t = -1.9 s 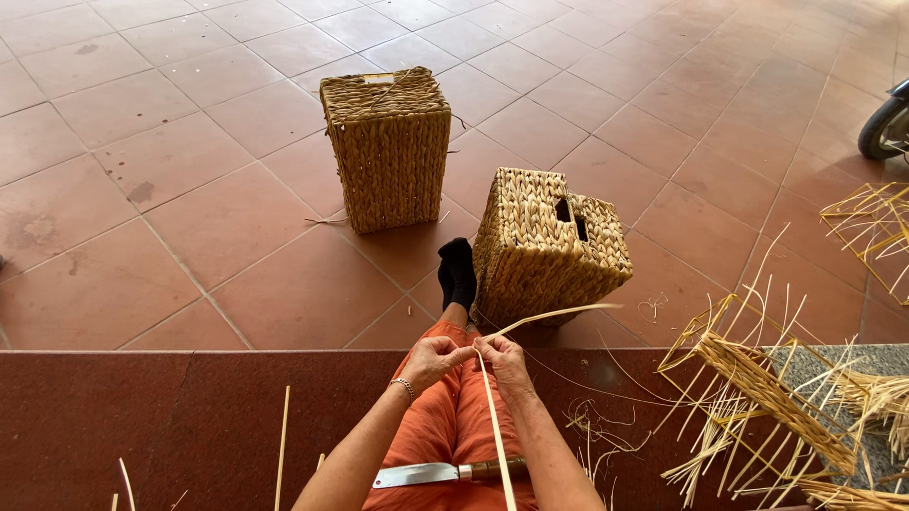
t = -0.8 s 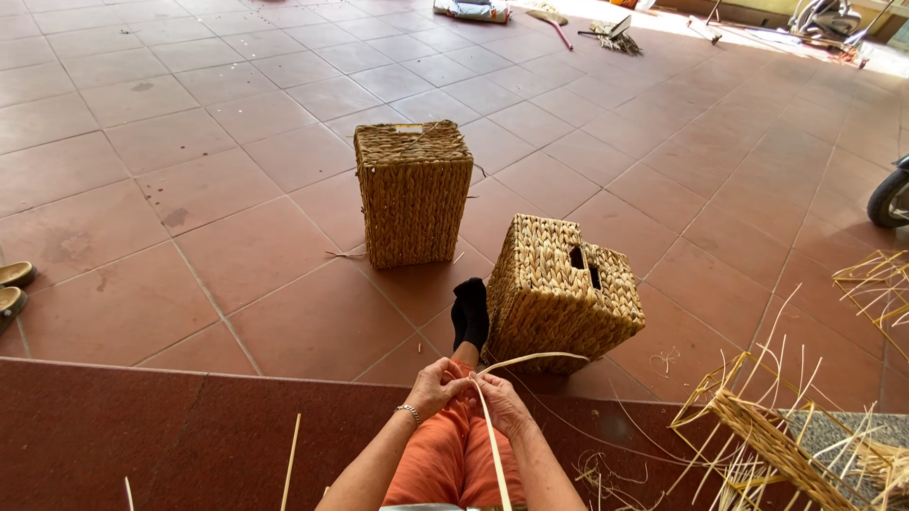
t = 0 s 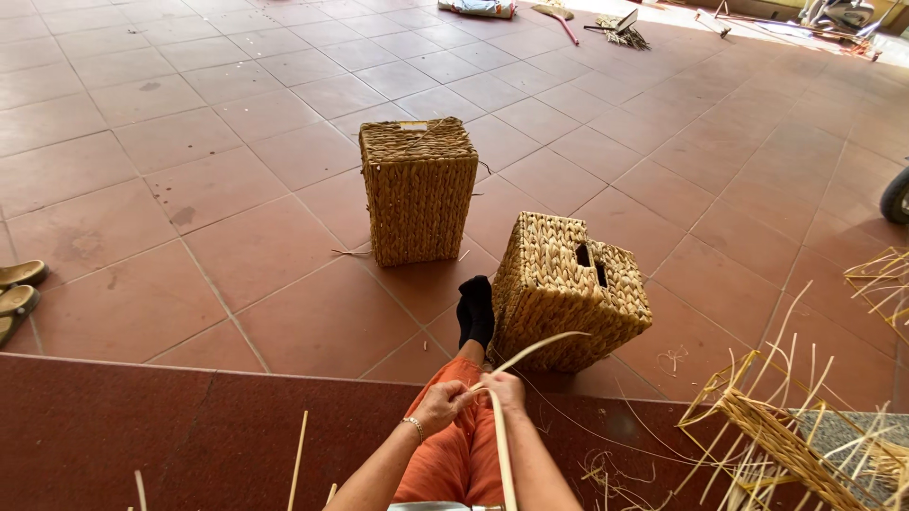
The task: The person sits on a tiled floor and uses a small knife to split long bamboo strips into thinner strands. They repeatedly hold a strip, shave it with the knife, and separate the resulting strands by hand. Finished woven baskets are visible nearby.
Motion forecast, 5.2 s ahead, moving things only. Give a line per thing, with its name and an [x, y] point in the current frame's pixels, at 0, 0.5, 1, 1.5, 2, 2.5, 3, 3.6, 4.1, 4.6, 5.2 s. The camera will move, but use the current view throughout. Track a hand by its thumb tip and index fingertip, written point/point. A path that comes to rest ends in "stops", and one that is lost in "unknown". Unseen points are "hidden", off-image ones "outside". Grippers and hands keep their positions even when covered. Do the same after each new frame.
knife with wooden handle: [440, 507] [440, 507] [440, 507] [440, 507] [440, 507] [440, 507] [451, 495] [471, 480] [505, 428] [512, 453] [512, 463]
long bamboo strip: [498, 433] outside outside [452, 342] [436, 353] [438, 351] [353, 367] [328, 398] [361, 443] [387, 444] [390, 445]
thin pale bamboo strand: [531, 349] [512, 318] [336, 308] [149, 482] outside outside hidden hidden hidden hidden hidden
left hand: [490, 385]/[488, 396] [465, 370]/[461, 359] [360, 367]/[360, 352] outside outside [335, 488]/[328, 449] [378, 397]/[380, 386] [427, 388]/[437, 368] [469, 434]/[474, 431] [487, 456]/[485, 454] [492, 461]/[490, 460]
right hand: [471, 357]/[469, 368] [453, 382]/[458, 385] [452, 462]/[431, 414] [419, 382]/[415, 385] [428, 355]/[423, 360] [419, 370]/[413, 377] [466, 465]/[471, 443] [478, 508]/[476, 461] [546, 453]/[504, 443] [544, 465]/[500, 446] [541, 478]/[498, 459]

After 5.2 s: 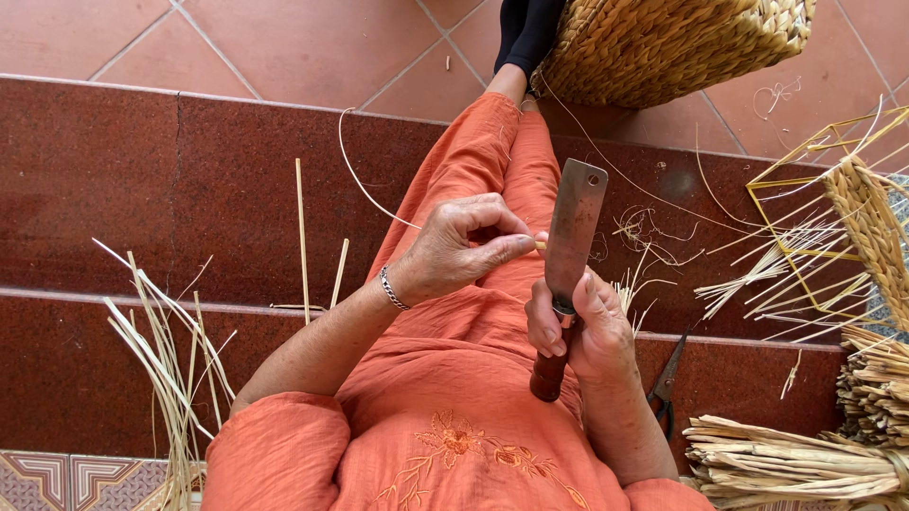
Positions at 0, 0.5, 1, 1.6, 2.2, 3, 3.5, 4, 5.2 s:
knife with wooden handle: [565, 277] [566, 278] [561, 281] [558, 282] [548, 272] [548, 273] [538, 267] [548, 262] [534, 262]
left hand: [531, 246]/[528, 241] [531, 251]/[527, 250] [529, 252]/[521, 250] [532, 256]/[516, 249] [521, 244]/[515, 234] [519, 240]/[497, 238] [514, 232]/[497, 231] [508, 224]/[504, 221] [532, 231]/[493, 236]
right hand: [594, 277]/[539, 244] [595, 282]/[541, 247] [589, 278]/[535, 243] [588, 277]/[537, 242] [578, 255]/[531, 232] [576, 244]/[522, 235] [566, 239]/[524, 230] [574, 230]/[518, 216] [544, 228]/[519, 236]

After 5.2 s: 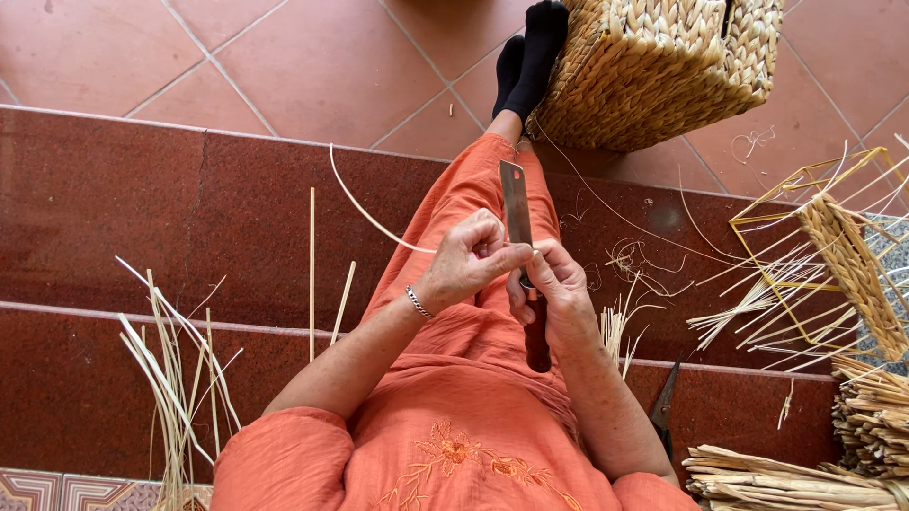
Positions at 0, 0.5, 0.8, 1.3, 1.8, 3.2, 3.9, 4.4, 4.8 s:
knife with wooden handle: [525, 264] [542, 260] [564, 245] [586, 236] [479, 334] [305, 353] stops
long bamboo strip: [415, 248] [397, 267] [400, 272] [431, 213] [385, 226] [256, 216] [187, 322] [190, 342] [154, 361]
thin curled bamboo strand: hidden hidden hidden hidden [562, 161] [524, 158] [535, 329] [547, 459] [528, 386]
left hand: [527, 255]/[491, 260] [501, 248]/[498, 258] [469, 258]/[467, 272] [494, 203]/[501, 199] [502, 188]/[500, 184] [445, 180]/[440, 178] [410, 323]/[397, 320] [358, 464]/[390, 428] [415, 420]/[385, 396]
right hand: [537, 251]/[515, 259] [558, 240]/[530, 248] [583, 224]/[555, 224] [616, 222]/[581, 195] [471, 344]/[461, 290] [452, 316]/[445, 303] [481, 364]/[463, 303] outside/[430, 502] [454, 467]/[419, 410]

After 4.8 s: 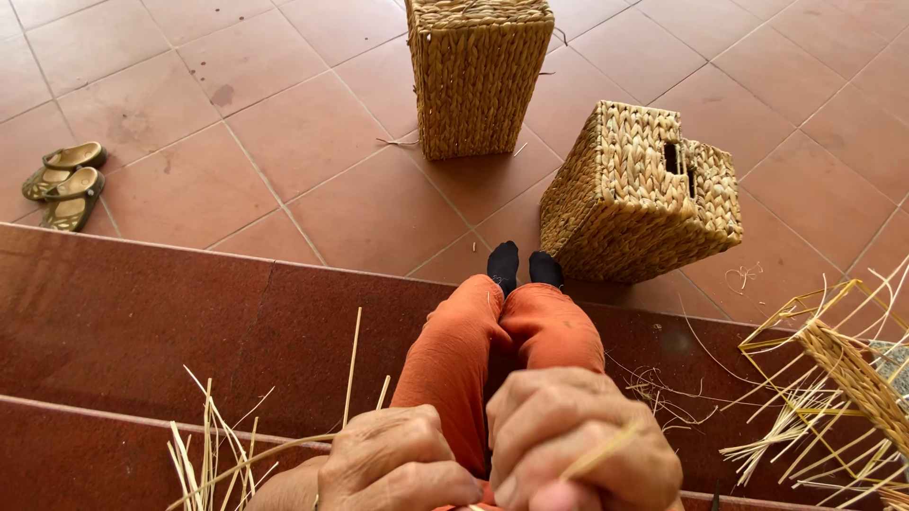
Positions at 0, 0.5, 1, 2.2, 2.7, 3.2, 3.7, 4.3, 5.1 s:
long bamboo strip: [320, 439] [327, 402] [370, 319] [409, 267] [402, 255] [387, 248] [393, 235] [393, 247] [384, 263]
thin curled bamboo strand: [596, 454] [549, 278] [485, 232] [475, 141] [457, 142] [444, 156] [412, 172] [426, 152] [422, 162]
left hand: outside/[470, 485] [488, 411]/[451, 403] [447, 324]/[439, 312] [404, 273]/[385, 285] [391, 259]/[387, 260] [377, 253]/[359, 274] [384, 240]/[356, 268] [377, 247]/[358, 270] [365, 250]/[351, 269]
right hand: [555, 507]/[513, 482] [553, 263]/[528, 301] [496, 190]/[486, 218] [405, 248]/[408, 257] [403, 204]/[404, 216] [406, 172]/[404, 186] [384, 221]/[382, 237] [381, 207]/[383, 218] [373, 188]/[387, 198]

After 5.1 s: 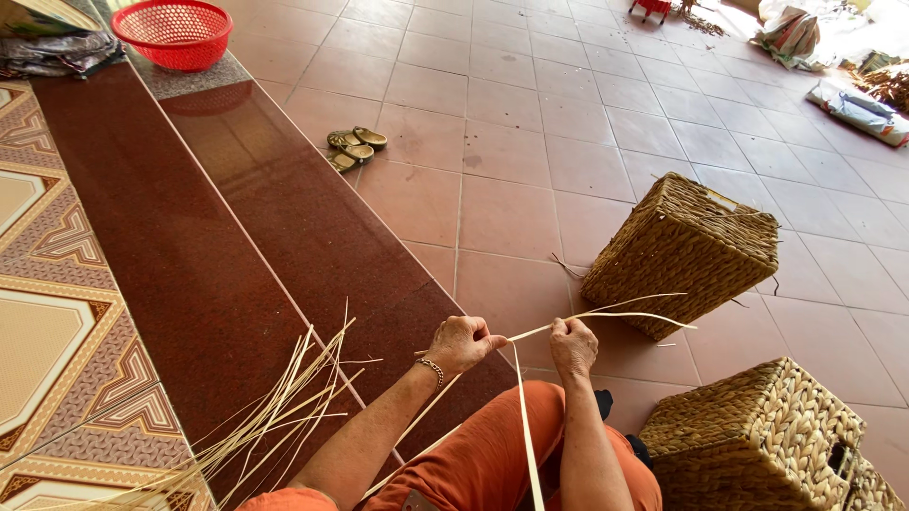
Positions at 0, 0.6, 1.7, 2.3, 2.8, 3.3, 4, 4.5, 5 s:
long bamboo strip: [517, 362] [522, 369] [511, 387] [526, 401] [526, 386] [413, 271] [452, 256] [320, 337] outside
thin curled bamboo strand: [604, 314] [552, 298] [566, 285] [581, 289] [603, 296] [594, 284] [494, 297] [339, 341] outside
left hand: [514, 342]/[491, 346] [516, 323]/[475, 336] [510, 320]/[485, 334] [521, 335]/[518, 331] [549, 342]/[534, 347] [472, 315]/[477, 311] [509, 307]/[506, 309] [254, 387]/[251, 388] outside
right hand: [552, 303]/[554, 318] [505, 308]/[494, 316] [495, 295]/[484, 305] [507, 311]/[505, 329] [518, 319]/[518, 332] [509, 305]/[509, 298] [473, 351]/[475, 345] [491, 352]/[492, 350] [503, 351]/[504, 351]

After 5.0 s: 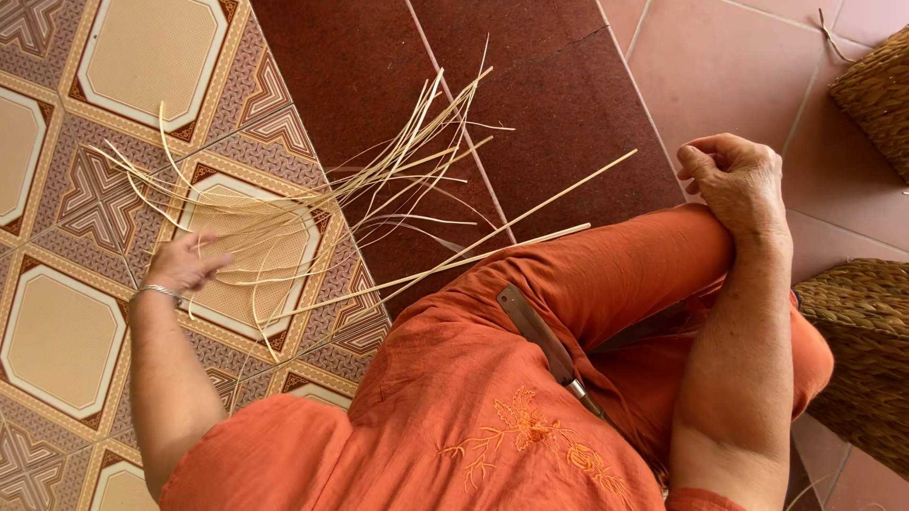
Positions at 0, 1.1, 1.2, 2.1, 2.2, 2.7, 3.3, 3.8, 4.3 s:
long yellowish bamboo strip: [440, 268] [745, 174] [748, 188] [696, 199] [705, 211] [780, 241] [900, 237] [897, 223] [864, 230]
left hand: [240, 252]/[227, 232] [447, 165]/[446, 159] [433, 145]/[430, 139] [448, 122]/[442, 115] [454, 119]/[449, 111] [487, 95]/[506, 64] outside outside outside
right hand: [688, 153]/[688, 152] [888, 142]/[855, 133] outside/[891, 144] outside outside outside [886, 190]/[873, 163] outside outside

